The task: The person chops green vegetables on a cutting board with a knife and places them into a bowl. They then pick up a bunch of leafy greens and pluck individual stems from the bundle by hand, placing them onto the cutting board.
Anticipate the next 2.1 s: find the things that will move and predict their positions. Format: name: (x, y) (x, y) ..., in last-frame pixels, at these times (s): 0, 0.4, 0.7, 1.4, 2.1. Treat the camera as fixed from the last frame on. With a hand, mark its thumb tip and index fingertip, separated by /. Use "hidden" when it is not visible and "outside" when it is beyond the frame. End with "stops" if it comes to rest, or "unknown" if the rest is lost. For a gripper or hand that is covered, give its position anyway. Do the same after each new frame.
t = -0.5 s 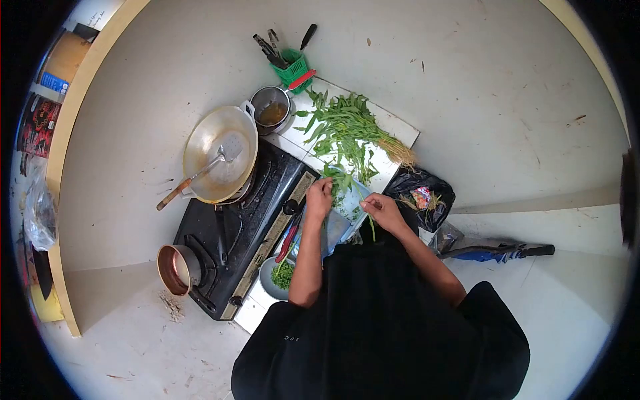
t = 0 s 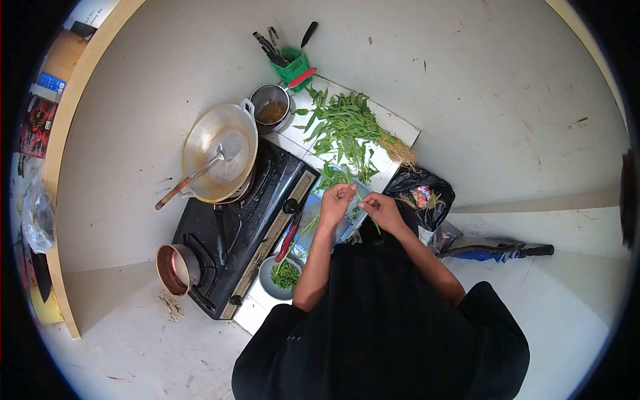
left hand: (355, 185)/(355, 189) (353, 185)/(355, 191) (330, 178)/(335, 180) (357, 188)/(355, 190) (338, 177)/(341, 179)

